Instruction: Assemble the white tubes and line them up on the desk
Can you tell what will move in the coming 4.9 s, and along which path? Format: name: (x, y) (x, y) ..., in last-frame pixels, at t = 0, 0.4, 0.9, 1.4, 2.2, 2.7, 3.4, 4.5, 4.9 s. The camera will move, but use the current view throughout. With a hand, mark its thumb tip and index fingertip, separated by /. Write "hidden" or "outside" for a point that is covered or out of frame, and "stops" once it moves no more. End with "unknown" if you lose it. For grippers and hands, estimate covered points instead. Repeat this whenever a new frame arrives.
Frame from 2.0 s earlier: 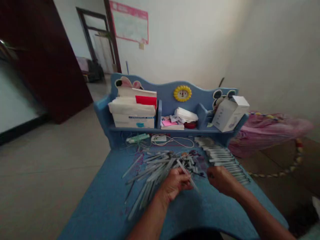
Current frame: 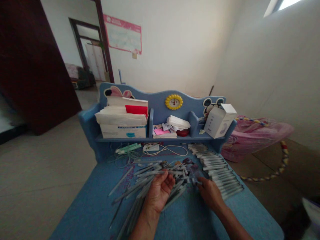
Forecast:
translucent white pen tube: (164, 173) (163, 174) (168, 175) (170, 175) (172, 176) (172, 178) (173, 179) (173, 180) (176, 181)
small pen tip: hidden hidden (190, 178) (189, 179) (188, 180) (189, 181) (189, 183) (190, 183) (192, 186)
left hand: (167, 174)/(166, 172) (167, 174)/(165, 172) (168, 175)/(167, 172) (171, 175)/(168, 173) (172, 176)/(169, 174) (174, 178)/(171, 176) (174, 178)/(170, 177) (175, 180)/(171, 178) (177, 181)/(172, 179)
right hand: (200, 185)/(197, 183) (198, 184)/(194, 186) (191, 181)/(192, 179) (191, 183)/(191, 180) (189, 182)/(190, 181) (188, 184)/(189, 184) (189, 183)/(186, 187) (191, 186)/(193, 200) (193, 187)/(193, 200)

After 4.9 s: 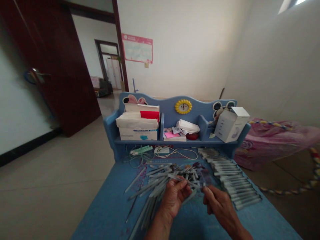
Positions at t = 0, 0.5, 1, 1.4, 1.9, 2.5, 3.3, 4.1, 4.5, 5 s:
translucent white pen tube: (186, 181) (186, 181) (187, 181) (189, 182) (191, 183) (188, 182) (199, 192) hidden hidden hidden
small pen tip: (202, 187) (204, 189) (204, 188) (207, 191) (208, 195) hidden hidden hidden hidden hidden
left hand: (187, 181)/(183, 179) (189, 181)/(185, 179) (192, 182)/(188, 180) (195, 185)/(192, 182) (197, 186)/(195, 183) (198, 188)/(195, 188) (200, 189)/(199, 189) (200, 185)/(198, 185) (199, 186)/(199, 186) (196, 185)/(197, 185)
right hand: (203, 188)/(203, 201) (203, 191)/(202, 188) (206, 187)/(207, 199) (208, 188)/(207, 198) (207, 193)/(207, 203) (195, 196)/(194, 197) (207, 202)/(202, 199) (232, 167)/(228, 166) (215, 171)/(215, 164) (218, 167)/(217, 168)

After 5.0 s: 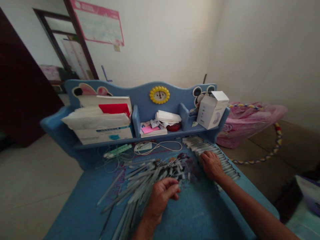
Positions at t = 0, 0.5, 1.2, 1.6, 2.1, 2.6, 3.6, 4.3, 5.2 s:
translucent white pen tube: hidden hidden hidden hidden hidden (175, 179) (159, 191) (159, 192) (161, 183)
left hand: (178, 185)/(179, 184) (160, 174)/(160, 174) (157, 175)/(158, 177) (161, 178)/(161, 179) (162, 178)/(162, 180) (158, 175)/(157, 171) (162, 176)/(163, 176) (165, 178)/(166, 180) (168, 181)/(170, 179)
right hand: (201, 158)/(201, 158) (191, 177)/(188, 178) (184, 179)/(183, 181) (181, 189)/(179, 187) (177, 190)/(174, 191) (182, 187)/(182, 187) (187, 183)/(184, 182) (188, 181)/(187, 183) (205, 172)/(207, 174)

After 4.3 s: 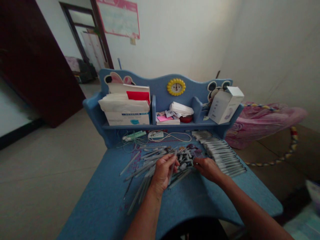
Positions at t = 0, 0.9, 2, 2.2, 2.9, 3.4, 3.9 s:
translucent white pen tube: (172, 167) (173, 161) (177, 162) (174, 158) (173, 158) (175, 157) (171, 160)
thin black ink refill: hidden (204, 155) (189, 158) (187, 148) hidden hidden hidden
small pen tip: hidden hidden hidden hidden hidden (194, 154) (190, 166)
left hand: (177, 157)/(177, 159) (179, 160)/(181, 159) (183, 163)/(185, 162) (179, 159)/(179, 156) (176, 156)/(175, 154) (177, 157)/(177, 155) (172, 155)/(171, 152)
right hand: (196, 165)/(194, 167) (213, 157)/(214, 159) (196, 156)/(195, 160) (195, 150)/(193, 153) (196, 164)/(197, 162) (192, 155)/(193, 154) (187, 168)/(190, 166)

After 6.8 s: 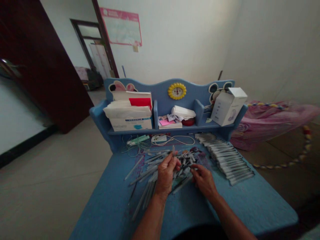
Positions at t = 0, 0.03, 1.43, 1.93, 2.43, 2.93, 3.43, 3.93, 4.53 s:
translucent white pen tube: (174, 157) (174, 157) (179, 167) (179, 166) (175, 164) (178, 165) (179, 165) (183, 164) (187, 167)
left hand: (177, 159)/(177, 153) (178, 159)/(178, 153) (180, 170)/(185, 171) (182, 164)/(184, 170) (178, 161)/(180, 166) (181, 162)/(182, 168) (183, 163)/(184, 168) (184, 164)/(186, 169) (188, 169)/(190, 175)

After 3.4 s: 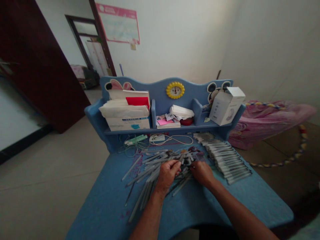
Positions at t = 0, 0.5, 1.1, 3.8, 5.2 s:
translucent white pen tube: (178, 165) (181, 164) (185, 167) hidden hidden
left hand: (181, 163)/(182, 168) (182, 164)/(184, 169) (186, 169)/(189, 175) (192, 187)/(193, 186) (188, 182)/(191, 181)
right hand: (192, 169)/(191, 171) (196, 161)/(196, 161) (196, 160)/(195, 158) (202, 178)/(207, 188) (198, 172)/(204, 185)

